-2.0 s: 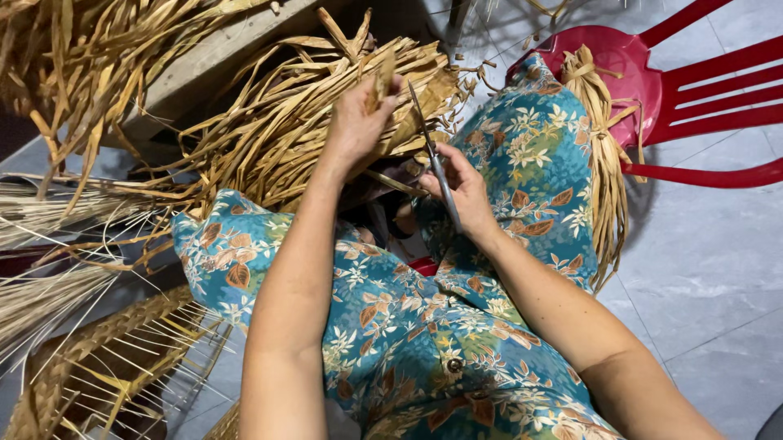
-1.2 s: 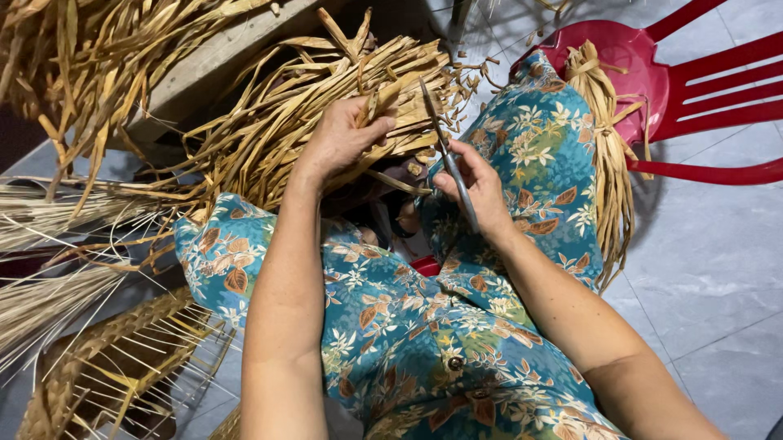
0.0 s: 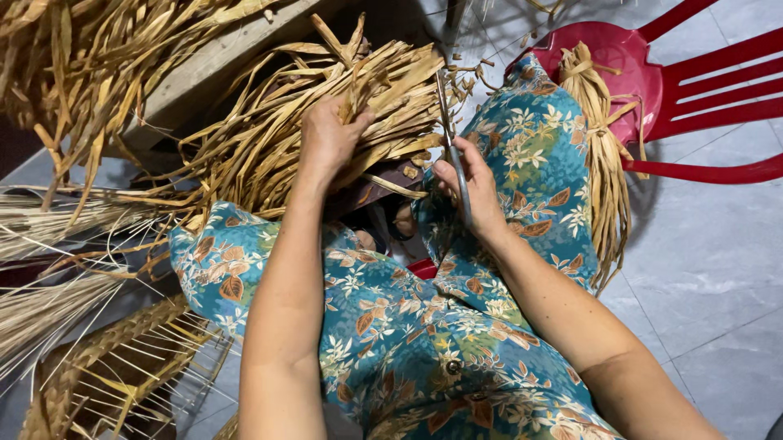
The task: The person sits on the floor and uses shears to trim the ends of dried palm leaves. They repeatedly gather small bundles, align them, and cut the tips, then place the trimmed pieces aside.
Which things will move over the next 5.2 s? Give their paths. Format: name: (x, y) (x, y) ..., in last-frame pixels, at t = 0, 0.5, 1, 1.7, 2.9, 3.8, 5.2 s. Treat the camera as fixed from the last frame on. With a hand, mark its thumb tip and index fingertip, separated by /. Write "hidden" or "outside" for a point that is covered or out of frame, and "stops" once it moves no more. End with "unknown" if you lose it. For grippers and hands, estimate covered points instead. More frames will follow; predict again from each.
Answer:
metal shears: (451, 147) (433, 291) (470, 283) (618, 265) (623, 232) (576, 236) (562, 245)
bundle of dried palm leaves: (354, 103) (368, 262) (377, 210) (471, 202) (551, 177) (456, 210) (437, 175)
left hand: (367, 132)/(359, 127) (383, 260)/(383, 254) (380, 221)/(381, 224) (477, 241)/(471, 236) (558, 200)/(550, 197) (453, 238)/(440, 220) (443, 202)/(435, 181)
right hand: (432, 179)/(440, 155) (417, 305)/(429, 275) (456, 302)/(459, 277) (601, 292)/(589, 263) (599, 270)/(606, 218) (564, 255)/(557, 227) (550, 266)/(541, 236)

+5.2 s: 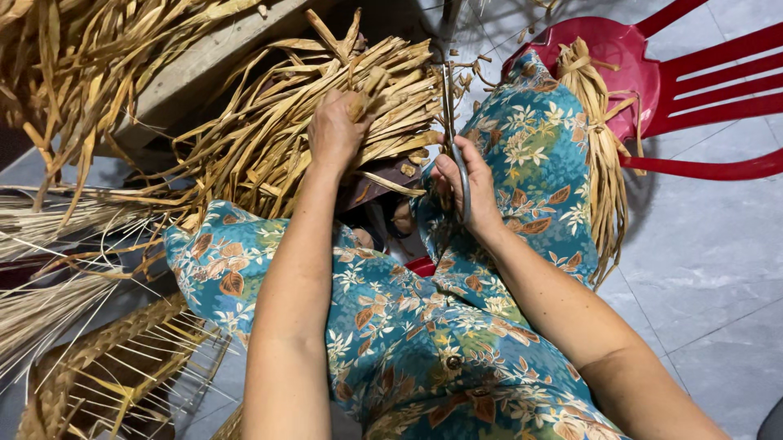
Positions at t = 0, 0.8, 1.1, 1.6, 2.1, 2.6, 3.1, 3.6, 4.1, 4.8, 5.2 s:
metal shears: (451, 142) (438, 156) (455, 146) (461, 143) (460, 146) (455, 153) (446, 157) (457, 147) (451, 150) stops
bundle of dried palm leaves: (363, 98) (369, 97) (370, 89) (378, 88) (362, 87) (364, 84) (386, 103) (377, 83) (367, 86) (365, 72) (386, 81)
left hand: (370, 123)/(362, 103) (388, 118)/(384, 107) (386, 107)/(379, 100) (376, 123)/(367, 102) (377, 110)/(366, 98) (380, 103)/(375, 99) (398, 126)/(394, 114) (384, 113)/(378, 104) (373, 109)/(364, 106) (384, 95)/(369, 92) (382, 110)/(380, 91)
right hand: (439, 157)/(439, 139) (423, 173)/(431, 148) (441, 164)/(443, 149) (447, 158)/(447, 147) (449, 160)/(448, 146) (440, 168)/(444, 147) (431, 175)/(437, 153) (443, 161)/(444, 148) (437, 164)/(437, 151) stops

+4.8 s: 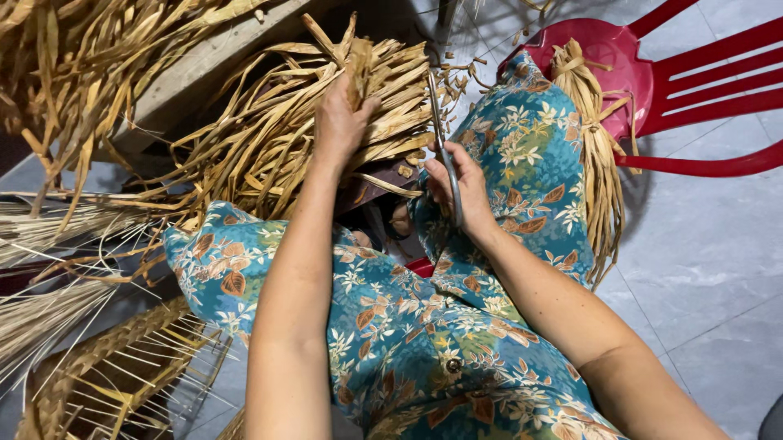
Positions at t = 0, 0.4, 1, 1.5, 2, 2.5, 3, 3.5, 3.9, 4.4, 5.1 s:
metal shears: (442, 147) (439, 150) (435, 139) (425, 136) (456, 133) (455, 134) (424, 150) (418, 140) stops
bundle of dried palm leaves: (357, 78) (378, 86) (368, 91) (380, 86) (365, 79) (389, 86) (351, 72) (366, 85) (374, 84) (369, 86) (356, 85)
left hand: (377, 99)/(362, 98) (375, 114)/(372, 96) (383, 118)/(380, 106) (398, 106)/(397, 104) (392, 105)/(380, 88) (376, 123)/(372, 104) (370, 93)/(362, 86) (387, 105)/(374, 91) (398, 101)/(376, 83) (389, 105)/(390, 108) (378, 98)/(384, 101)
right hand: (427, 163)/(429, 147) (426, 166)/(429, 153) (418, 160)/(433, 130) (403, 152)/(420, 122) (436, 140)/(440, 128) (439, 141)/(440, 132) (404, 159)/(414, 135) (398, 155)/(416, 130) (397, 155)/(414, 126) (394, 155)/(414, 122) (394, 160)/(405, 139)

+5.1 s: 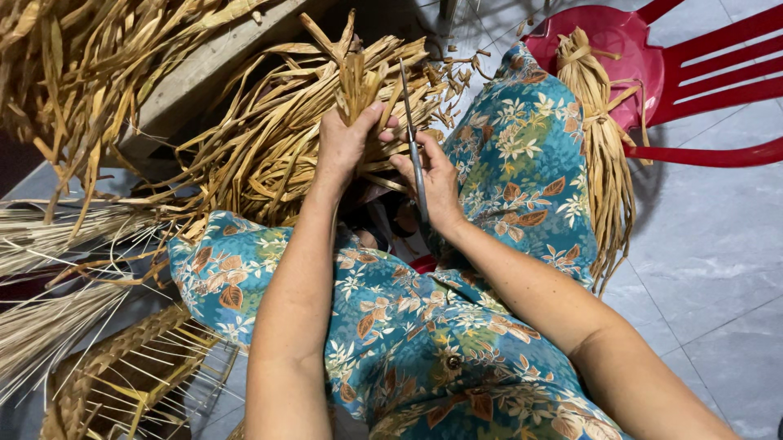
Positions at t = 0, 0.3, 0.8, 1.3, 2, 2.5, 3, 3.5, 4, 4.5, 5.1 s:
metal shears: (412, 142) (411, 143) (408, 140) (407, 137) (417, 210) (432, 181) (441, 174) (443, 174) (441, 168) (441, 168) (426, 204)
bundle of dried palm leaves: (356, 93) (357, 91) (358, 92) (360, 91) (359, 80) (402, 104) (398, 101) (397, 100) (370, 91) (374, 101) (343, 79)
left hand: (377, 104)/(383, 105) (381, 107)/(385, 106) (381, 104)/(382, 106) (385, 104)/(383, 107) (383, 102)/(370, 85) (388, 132)/(388, 113) (387, 137)/(381, 110) (384, 139)/(381, 110) (382, 126)/(374, 107) (387, 135)/(383, 113) (371, 107)/(355, 83)
right hand: (394, 160)/(403, 140) (391, 159)/(398, 143) (388, 151)/(394, 126) (387, 148)/(390, 131) (407, 204)/(404, 214) (419, 181)/(415, 184) (429, 176)/(426, 180) (431, 176)/(428, 179) (425, 180)/(429, 166) (423, 180)/(432, 162) (417, 206)/(416, 214)

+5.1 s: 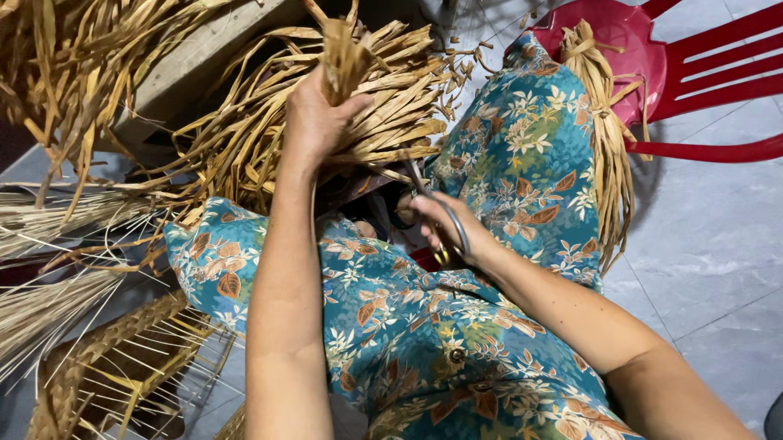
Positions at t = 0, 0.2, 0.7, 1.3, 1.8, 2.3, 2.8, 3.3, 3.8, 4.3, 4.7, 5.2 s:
metal shears: (426, 198) (419, 206) (432, 195) (446, 170) (451, 167) (445, 168) (436, 150) (427, 135) (447, 130) (432, 147) (428, 141) (436, 131)
bundle of dried palm leaves: (343, 68) (364, 76) (397, 111) (392, 104) (326, 63) (392, 90) (355, 74) (384, 93) (336, 62) (334, 66) (323, 72) (348, 91)
left hand: (371, 98)/(355, 73) (379, 107)/(371, 86) (403, 142)/(396, 126) (402, 144)/(392, 110) (356, 95)/(342, 80) (388, 124)/(378, 107) (370, 103)/(371, 90) (402, 118)/(391, 103) (365, 96)/(356, 89) (342, 111)/(324, 90) (339, 106)/(332, 92) (358, 130)/(354, 105)
right hand: (417, 199)/(415, 208) (415, 197)/(407, 216) (418, 203)/(418, 203) (431, 186)/(432, 175) (438, 177)/(436, 174) (434, 176)/(431, 183) (414, 162)/(423, 148) (407, 142)/(415, 132) (430, 139)/(428, 141) (416, 153)/(415, 156) (413, 154)/(415, 146) (415, 144)/(424, 126)

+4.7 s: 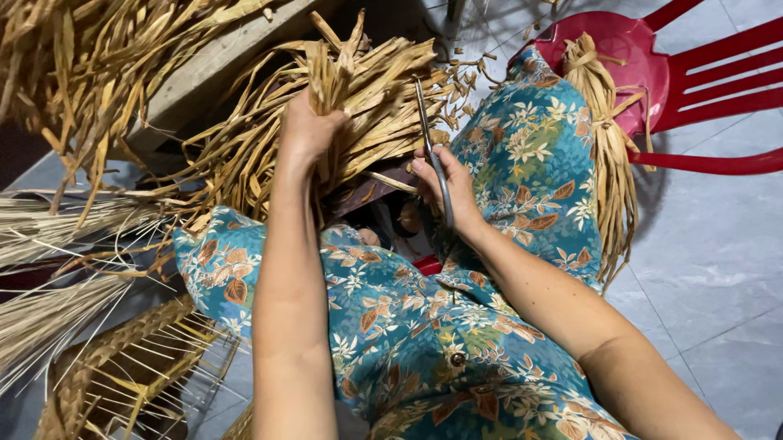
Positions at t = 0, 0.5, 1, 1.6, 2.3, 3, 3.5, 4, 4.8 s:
metal shears: (431, 152) (438, 142) (426, 149) (418, 141) (378, 145) (340, 146) (333, 141) (334, 147) (312, 262)
bundle of dried palm leaves: (328, 86) (352, 104) (368, 100) (379, 104) (297, 125) (69, 246) (53, 224) (38, 205) (64, 174)
left hand: (344, 118)/(337, 105) (362, 142)/(358, 117) (390, 122)/(380, 107) (400, 121)/(395, 122) (330, 126)/(325, 114) outside unknown
right hand: (415, 164)/(417, 157) (418, 155)/(426, 137) (401, 166)/(422, 134) (395, 156)/(406, 133) (387, 170)/(390, 127) (353, 169)/(340, 137) (346, 163)/(334, 134) (343, 166)/(334, 136) (328, 277)/(299, 255)

